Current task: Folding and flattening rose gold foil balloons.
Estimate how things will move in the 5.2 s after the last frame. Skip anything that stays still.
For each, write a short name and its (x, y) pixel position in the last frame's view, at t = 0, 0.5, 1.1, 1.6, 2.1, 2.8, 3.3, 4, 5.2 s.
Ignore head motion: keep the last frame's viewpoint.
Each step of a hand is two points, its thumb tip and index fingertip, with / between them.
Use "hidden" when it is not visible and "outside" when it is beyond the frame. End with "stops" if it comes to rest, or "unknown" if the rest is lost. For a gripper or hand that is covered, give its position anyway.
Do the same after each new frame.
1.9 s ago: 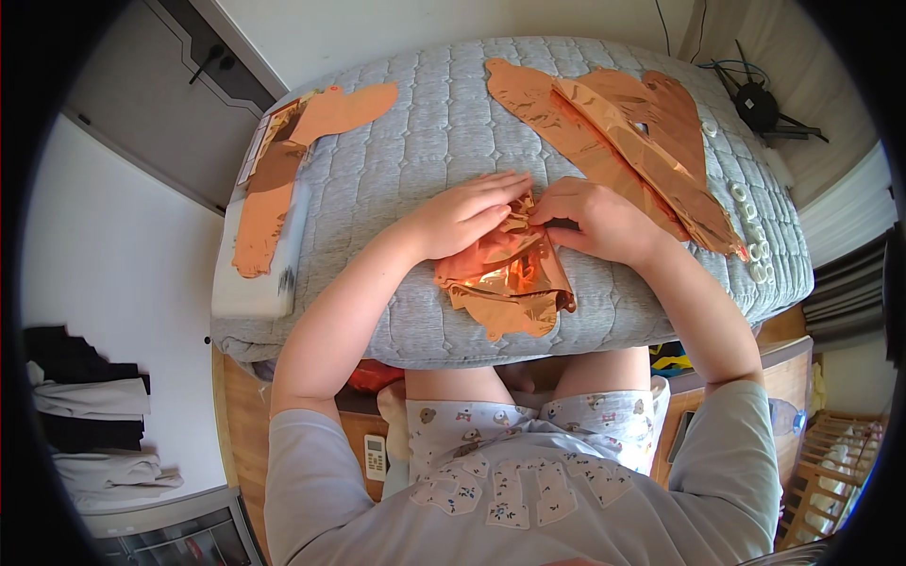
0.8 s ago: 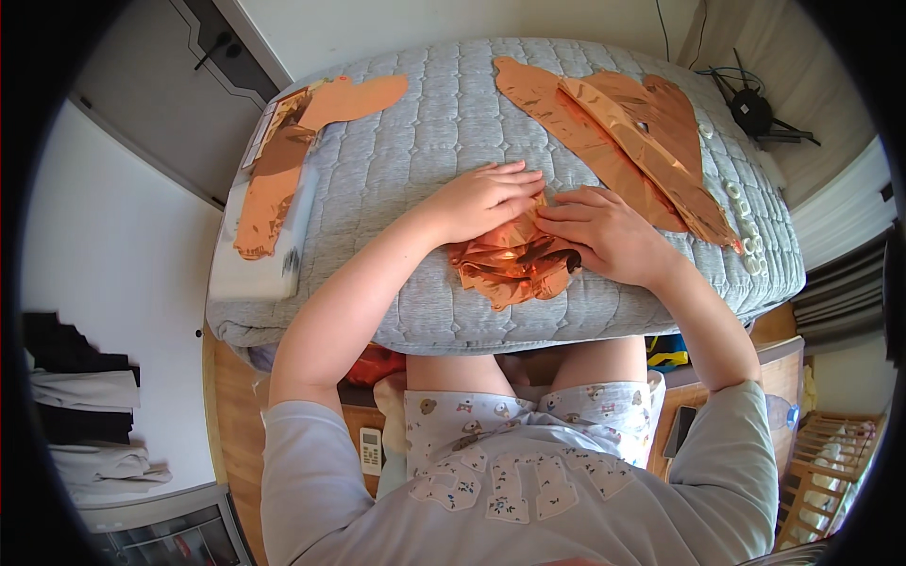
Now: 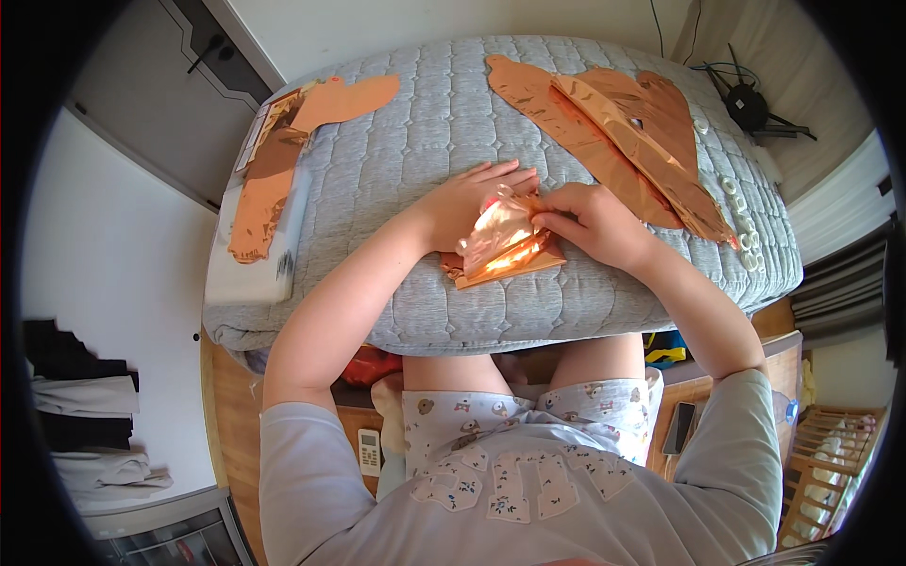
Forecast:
folded rose gold foil balloon: (504, 241) (499, 239) (501, 243) (510, 252) (509, 260) (512, 255) (507, 251) (504, 254) (518, 232)
left hand: (513, 236)/(535, 186) (503, 188)/(524, 165) (499, 211)/(531, 178) (494, 224)/(486, 180) (498, 233)/(516, 193) (499, 235)/(512, 194) (486, 241)/(499, 194) (471, 277)/(493, 217) (490, 231)/(506, 213)
right hand: (545, 227)/(543, 218) (522, 215)/(519, 189) (533, 274)/(521, 238) (533, 242)/(526, 226) (531, 280)/(532, 236) (528, 293)/(520, 280) (528, 245)/(522, 236) (527, 242)/(521, 232) (499, 276)/(510, 270)

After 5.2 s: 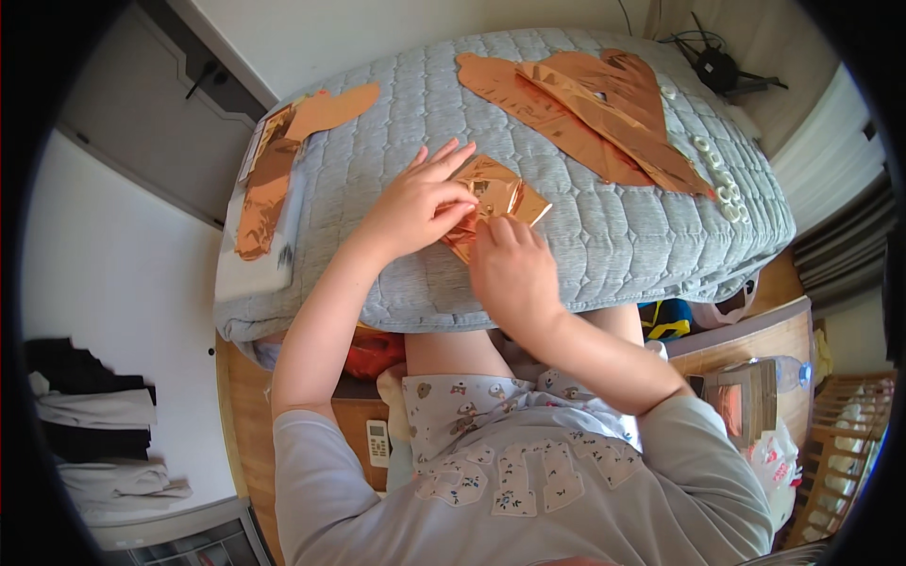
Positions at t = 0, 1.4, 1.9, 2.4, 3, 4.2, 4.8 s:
folded rose gold foil balloon: (491, 205) (485, 220) (474, 213) (488, 220) stops
left hand: (465, 207)/(480, 190) (469, 204)/(491, 172) (446, 177)/(467, 176) (478, 216)/(500, 177) (469, 224)/(503, 183) (487, 238)/(503, 189) (484, 236)/(504, 189)
right hand: (478, 248)/(487, 241) (536, 204)/(539, 189) (524, 209)/(513, 188) (518, 211)/(513, 202) (547, 219)/(540, 206) (561, 242)/(556, 209) (556, 226)/(557, 216)

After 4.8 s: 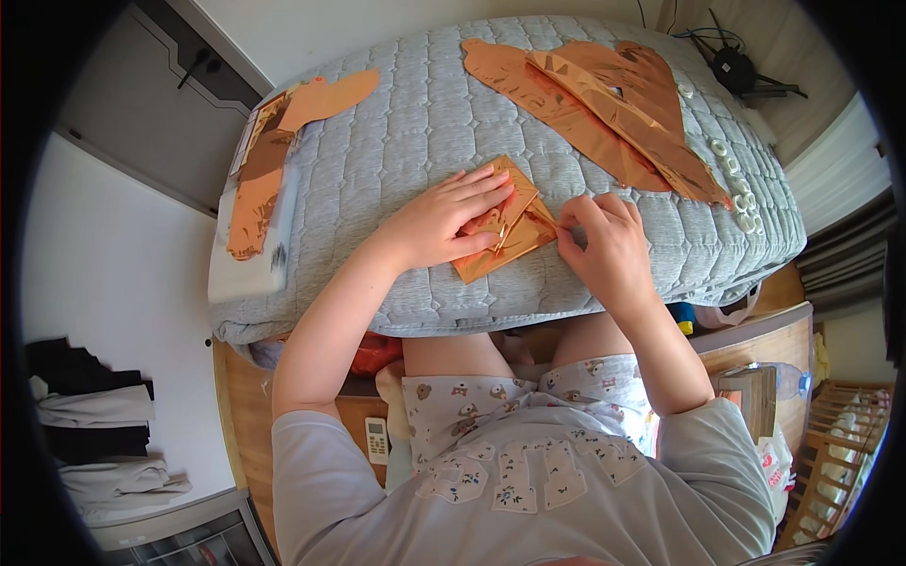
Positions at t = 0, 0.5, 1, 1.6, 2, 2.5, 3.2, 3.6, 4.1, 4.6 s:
folded rose gold foil balloon: (500, 221) (500, 218) (498, 218) (496, 218) (494, 219) (489, 218) (485, 215) (478, 223) (509, 245) (509, 248)
FALL printed packaging card: (263, 125) (263, 125) (263, 125) (263, 125) (263, 125) (263, 125) (263, 125) (263, 125) (264, 131) (210, 111)
right hand: (567, 230)/(568, 220) (555, 264)/(551, 233) (565, 266)/(562, 229) (532, 197)/(543, 172) (531, 190)/(541, 169) (510, 250)/(500, 217) (510, 282)/(506, 229) (507, 287)/(499, 244) (547, 293)/(530, 273) (548, 290)/(530, 268)

